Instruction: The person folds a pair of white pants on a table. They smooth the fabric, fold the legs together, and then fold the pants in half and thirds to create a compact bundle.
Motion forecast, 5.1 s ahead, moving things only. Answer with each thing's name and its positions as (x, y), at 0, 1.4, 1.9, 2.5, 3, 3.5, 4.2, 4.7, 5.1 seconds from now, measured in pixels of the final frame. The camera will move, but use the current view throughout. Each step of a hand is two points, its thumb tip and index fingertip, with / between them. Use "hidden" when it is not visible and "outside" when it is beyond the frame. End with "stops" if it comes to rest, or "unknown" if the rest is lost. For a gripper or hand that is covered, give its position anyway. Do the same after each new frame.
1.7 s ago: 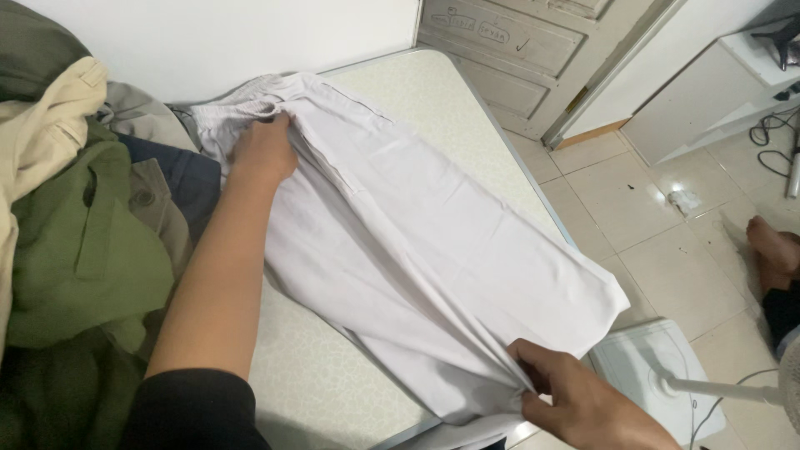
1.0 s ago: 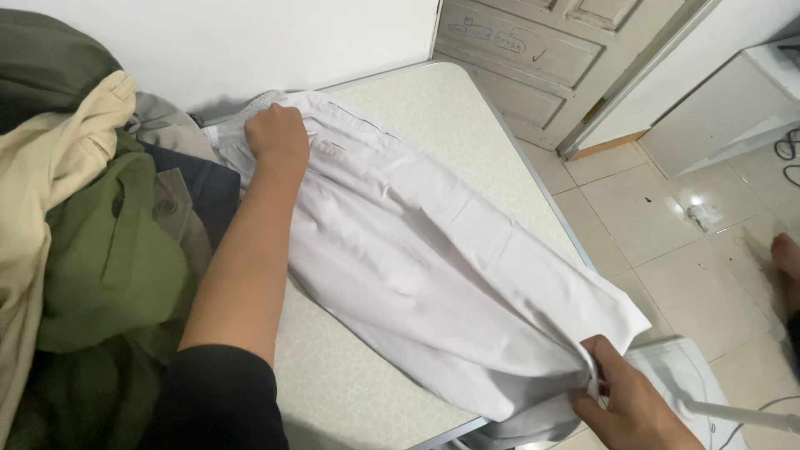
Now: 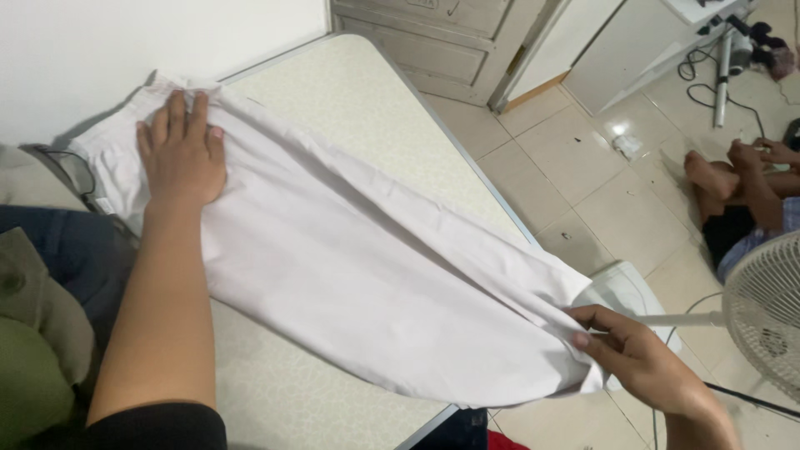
white pants: (356, 269) (393, 268) (383, 266) (373, 266) (358, 249) stops
left hand: (217, 132)/(199, 96) (210, 129)/(190, 95) (215, 130)/(189, 92) (207, 129)/(190, 94) (211, 129)/(189, 93) (315, 191)/(291, 147) (313, 190)/(284, 145) (311, 191)/(284, 147) (306, 189)/(282, 150)
right hand: (573, 334)/(572, 325) (648, 334)/(641, 331) (616, 338)/(626, 310) (525, 400)/(539, 393) (530, 438)/(523, 423) (426, 329)/(416, 269) (402, 314)/(389, 258) (432, 291)/(434, 233) (434, 291)/(435, 232)

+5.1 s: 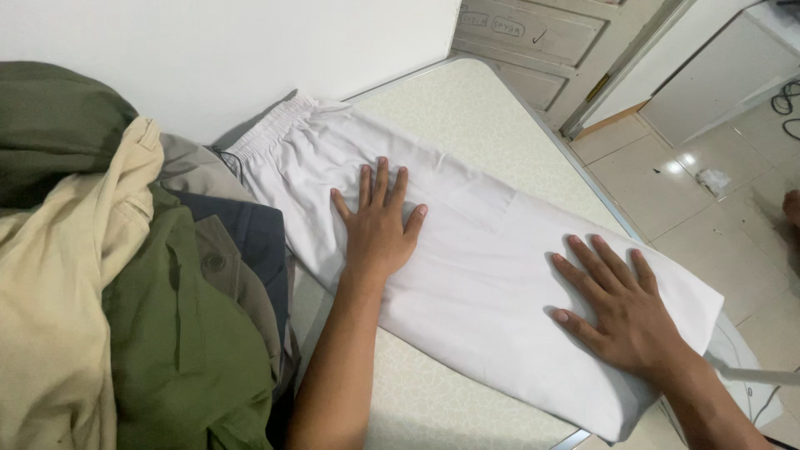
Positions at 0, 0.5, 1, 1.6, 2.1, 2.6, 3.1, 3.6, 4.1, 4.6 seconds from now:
left hand: (424, 208)/(402, 171) (422, 213)/(400, 173) (427, 254)/(412, 203) (390, 182)/(373, 155) (389, 168)/(354, 142) (420, 189)/(401, 161) (394, 203)/(383, 163) (355, 206)/(342, 204) (296, 192)/(267, 179) (350, 193)/(338, 180)
right hand: (553, 316)/(552, 257) (485, 253)/(471, 204) (488, 238)/(483, 189) (489, 241)/(484, 191) (490, 239)/(485, 189) stops

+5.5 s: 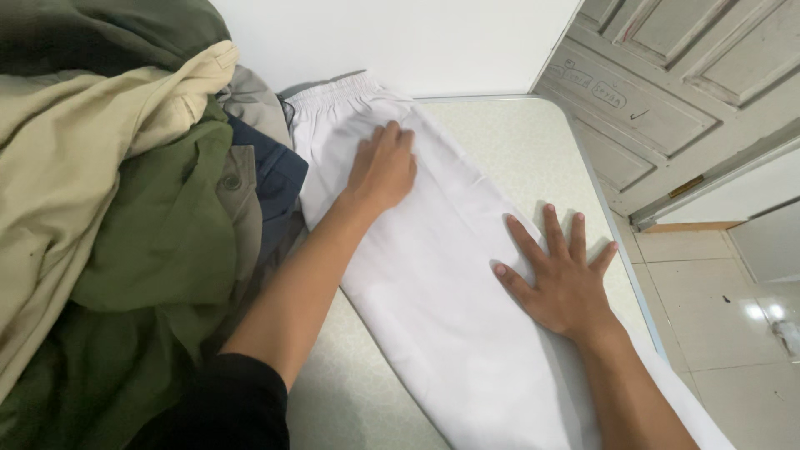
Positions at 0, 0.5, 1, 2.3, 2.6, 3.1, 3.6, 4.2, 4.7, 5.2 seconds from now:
left hand: (407, 161)/(404, 137) (447, 200)/(445, 171) (454, 226)/(459, 193) (406, 155)/(393, 108) (470, 256)/(493, 213) (459, 240)/(478, 197) (468, 261)/(486, 216) (425, 215)/(412, 170) (401, 183)/(388, 161) (365, 198)/(357, 163)
right hand: (495, 268)/(511, 221) (496, 268)/(511, 219) (496, 269)/(511, 218) (497, 269)/(514, 221) (498, 269)/(516, 221) (499, 270)/(516, 222) (502, 270)/(519, 220) (510, 273)/(527, 223) (458, 255)/(470, 211) (412, 262)/(404, 222)

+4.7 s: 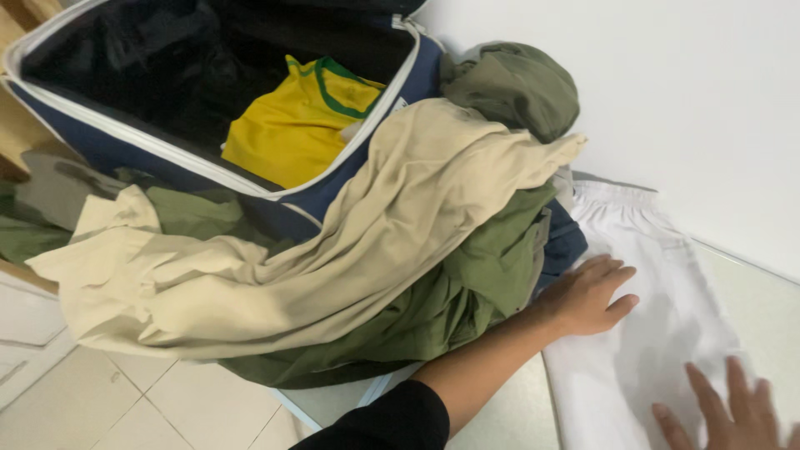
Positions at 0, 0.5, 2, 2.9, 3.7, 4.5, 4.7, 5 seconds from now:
left hand: (636, 301)/(628, 275) (588, 293)/(595, 261) (645, 335)/(658, 298) (703, 434)/(732, 393) (698, 435)/(723, 393) (695, 427)/(721, 386) stops
right hand: (655, 401)/(696, 369) (605, 375)/(618, 336) outside outside outside outside outside outside

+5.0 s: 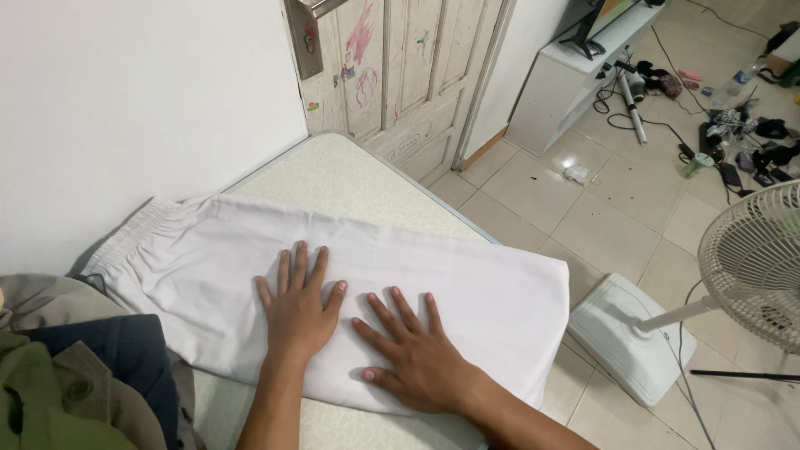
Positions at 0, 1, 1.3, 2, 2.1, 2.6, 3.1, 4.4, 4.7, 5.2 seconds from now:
left hand: (343, 283)/(322, 250) (345, 286)/(323, 251) (343, 287)/(322, 253) (343, 289)/(322, 254) (342, 288)/(322, 254) (256, 280)/(224, 259) (425, 314)/(416, 269) (415, 300)/(416, 252) (310, 238)/(285, 207) (396, 258)/(388, 219)
right hand: (365, 374)/(359, 323) (502, 297)/(505, 260) (389, 355)/(380, 305) (387, 369)/(379, 311) (394, 365)/(383, 316) (490, 306)/(494, 265) stops

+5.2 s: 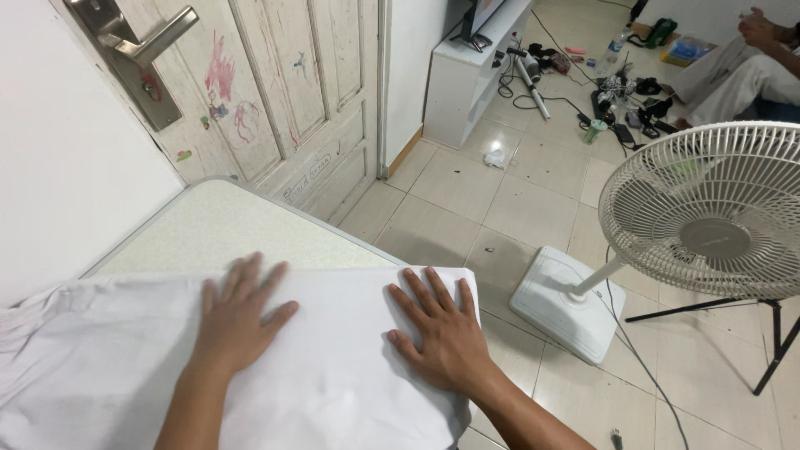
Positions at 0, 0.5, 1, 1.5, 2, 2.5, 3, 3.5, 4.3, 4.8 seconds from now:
left hand: (296, 303)/(282, 263) (292, 302)/(269, 256) (230, 303)/(204, 266) (300, 328)/(288, 283) (189, 316)/(158, 287) stops
right hand: (393, 334)/(394, 287) (391, 333)/(392, 283) (391, 334)/(393, 285) (390, 335)/(391, 286) (372, 335)/(377, 285) (228, 427)/(219, 371) (334, 347)/(349, 287) (320, 377)/(315, 324) (264, 431)/(240, 385) (312, 373)/(311, 316)

